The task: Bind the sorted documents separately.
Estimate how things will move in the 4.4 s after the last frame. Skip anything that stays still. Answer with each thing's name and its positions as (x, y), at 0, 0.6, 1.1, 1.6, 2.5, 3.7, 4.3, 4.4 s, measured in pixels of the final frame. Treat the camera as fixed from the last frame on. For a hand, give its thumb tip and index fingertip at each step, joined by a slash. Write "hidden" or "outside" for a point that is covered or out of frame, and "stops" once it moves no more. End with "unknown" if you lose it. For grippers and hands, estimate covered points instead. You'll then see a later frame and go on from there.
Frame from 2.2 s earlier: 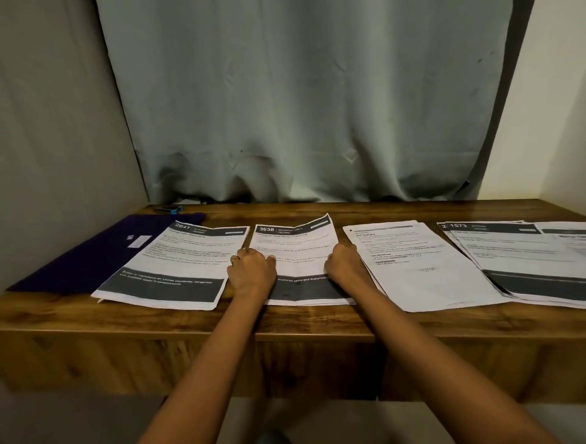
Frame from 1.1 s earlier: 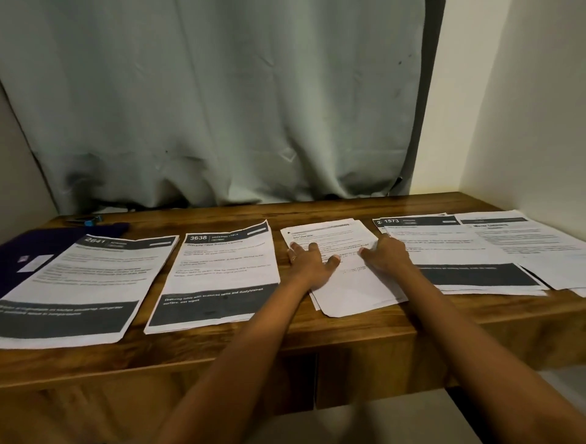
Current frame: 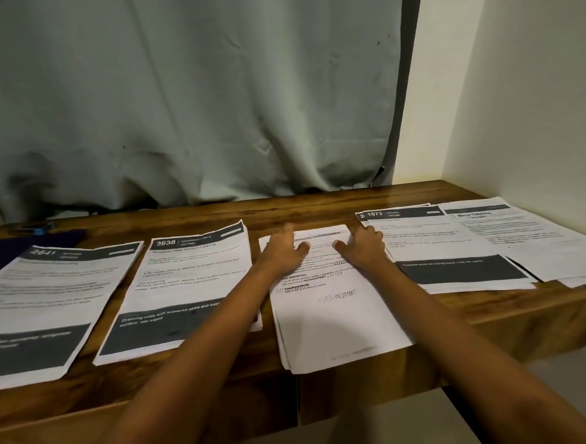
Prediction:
zepto sheet with QR code: hidden hidden hidden hidden hidden (329, 234) (333, 213) (340, 213)
left hand: (309, 241)/(298, 226) (317, 239)/(293, 218) (298, 237)/(303, 238) (290, 240)/(305, 240) (294, 228)/(302, 222) (297, 237)/(306, 236) (299, 213)/(308, 224) (296, 217)/(302, 222)
right hand: (333, 240)/(352, 238) (343, 234)/(344, 232) (348, 225)/(348, 231) (350, 241)/(352, 239) (350, 233)/(357, 232) (345, 243)/(354, 243) (360, 211)/(362, 216) (371, 200)/(372, 205)

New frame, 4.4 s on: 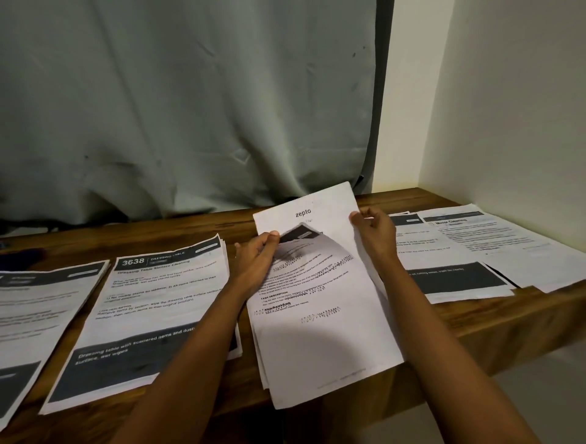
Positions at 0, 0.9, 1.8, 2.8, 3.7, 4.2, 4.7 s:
zepto sheet with QR code: (322, 224) (383, 146) (366, 232) hidden hidden hidden hidden
left hand: (276, 230)/(283, 235) (269, 238)/(281, 253) (267, 237)/(278, 240) (278, 243)/(269, 227) (279, 244)/(283, 252) (275, 251)/(281, 247) (277, 244)/(283, 241)
right hand: (353, 211)/(354, 216) (427, 128)/(425, 124) (377, 205)/(378, 201) (329, 260)/(325, 254) (332, 253)/(332, 248) (329, 252)/(332, 244) (331, 251)/(336, 240)

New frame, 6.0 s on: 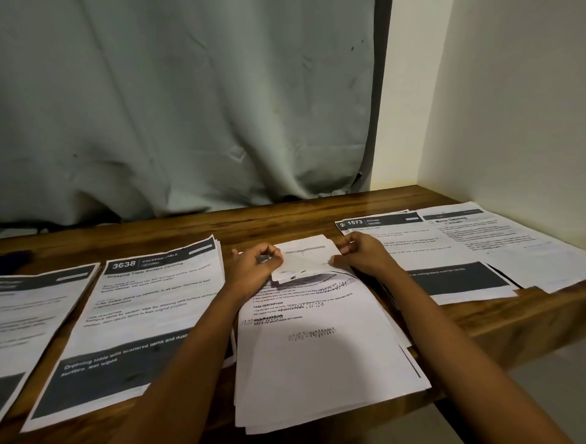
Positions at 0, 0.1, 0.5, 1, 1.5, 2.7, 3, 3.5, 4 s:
white text sheet with thin grey header: (309, 251) (310, 252) (316, 216) (341, 210) (390, 138) (366, 256) (337, 230) hidden hidden
left hand: (280, 253)/(280, 257) (279, 252)/(281, 256) (275, 248)/(282, 237) (272, 245)/(287, 254) (265, 242)/(283, 258) (267, 251)/(270, 243) (274, 244)/(277, 245) (278, 245)/(276, 243) (291, 254)/(273, 215)
right hand: (329, 260)/(338, 249) (328, 261)/(337, 247) (331, 240)/(337, 240) (390, 173)/(396, 174) (463, 103)/(471, 102) (370, 219)/(377, 219) (348, 237)/(343, 246) (322, 236)/(318, 235) (311, 260)/(313, 260)

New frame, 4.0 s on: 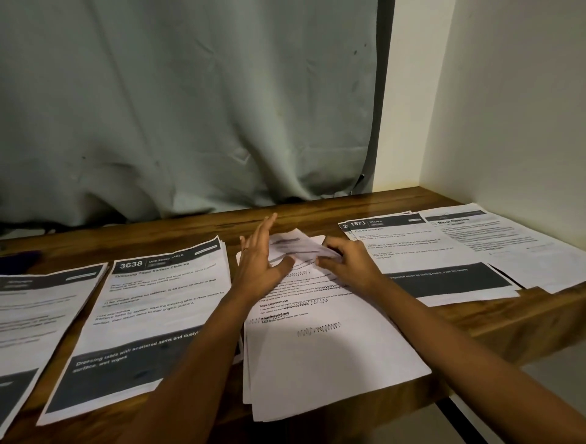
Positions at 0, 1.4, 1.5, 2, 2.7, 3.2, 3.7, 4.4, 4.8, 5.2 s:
white paper stack with scribbled text: (320, 323) (320, 329) (319, 330) (317, 332) (317, 331) (316, 328) (318, 310) (293, 175) (289, 210) (285, 203)
left hand: (296, 254)/(278, 215) (256, 228)/(285, 257) (258, 228)/(286, 243) (254, 227)/(291, 253) (256, 228)/(277, 235) (265, 231)/(271, 236) (275, 228)/(269, 220) (251, 140)/(237, 139) (245, 194)/(234, 185) (248, 195)/(218, 179)
right hand: (315, 260)/(317, 260) (337, 234)/(331, 240) (340, 227)/(323, 247) (335, 249)/(334, 247) (337, 256)/(330, 252) (338, 252)/(324, 247) (337, 262)/(336, 253) (345, 140)/(342, 137) (344, 186)/(338, 182) (341, 193)/(340, 185)

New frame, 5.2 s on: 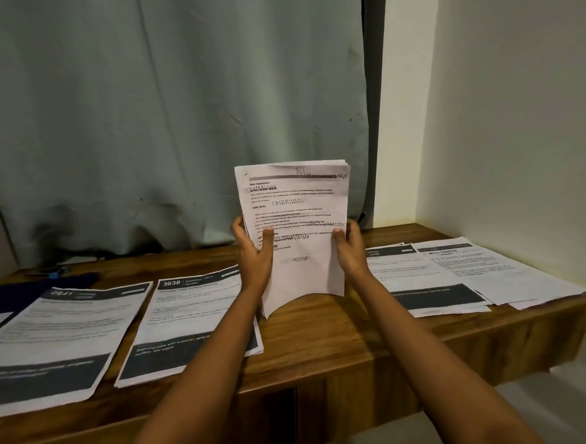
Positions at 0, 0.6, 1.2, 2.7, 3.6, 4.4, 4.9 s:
white paper stack with scribbled text: (296, 233) (299, 235) (306, 279) (318, 297) stops
paper stack headed 1573: (418, 278) (418, 278) (418, 278) (401, 280) (392, 251) (383, 222) (385, 228)
left hand: (269, 226)/(247, 215) (266, 250)/(251, 241) (268, 275)/(264, 266) (403, 284)/(387, 280) (372, 262)/(365, 248) (365, 222)/(351, 215) (359, 222)/(346, 209)
right hand: (337, 226)/(337, 220) (339, 250)/(335, 246) (344, 271)/(348, 267) (438, 280)/(453, 281) (428, 276)/(444, 271) (431, 232)/(431, 224) (430, 234)/(430, 222)

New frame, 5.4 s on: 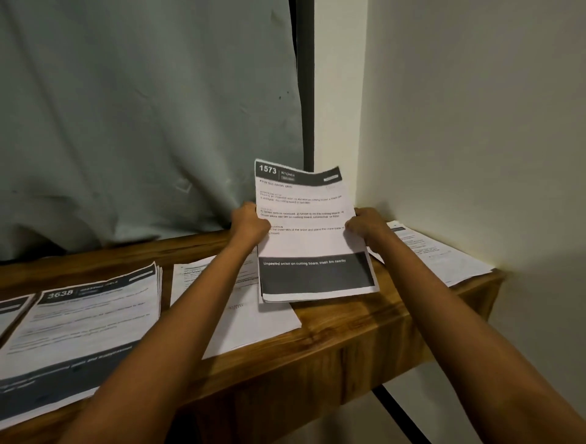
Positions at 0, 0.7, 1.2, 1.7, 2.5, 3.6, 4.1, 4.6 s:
paper stack headed 1573: (309, 233) (322, 300) (315, 307) (317, 306) (320, 310) (321, 309) (321, 298) (326, 312)
dark-banded sheet headed 2437: hidden hidden hidden hidden hidden (318, 241) (339, 232) (368, 165)
left hand: (262, 220)/(260, 213) (274, 257)/(266, 256) (303, 254)/(291, 243) (295, 242)/(293, 248) (290, 257)/(299, 255) (287, 239)/(293, 241) (287, 239)/(286, 241) (285, 251)/(285, 250)
right hand: (346, 226)/(344, 223) (344, 246)/(352, 244) (332, 262)/(339, 262) (336, 243)/(333, 252) (333, 262)/(337, 262) (336, 253)/(336, 253) (350, 227)/(350, 230) (419, 148)/(415, 154)

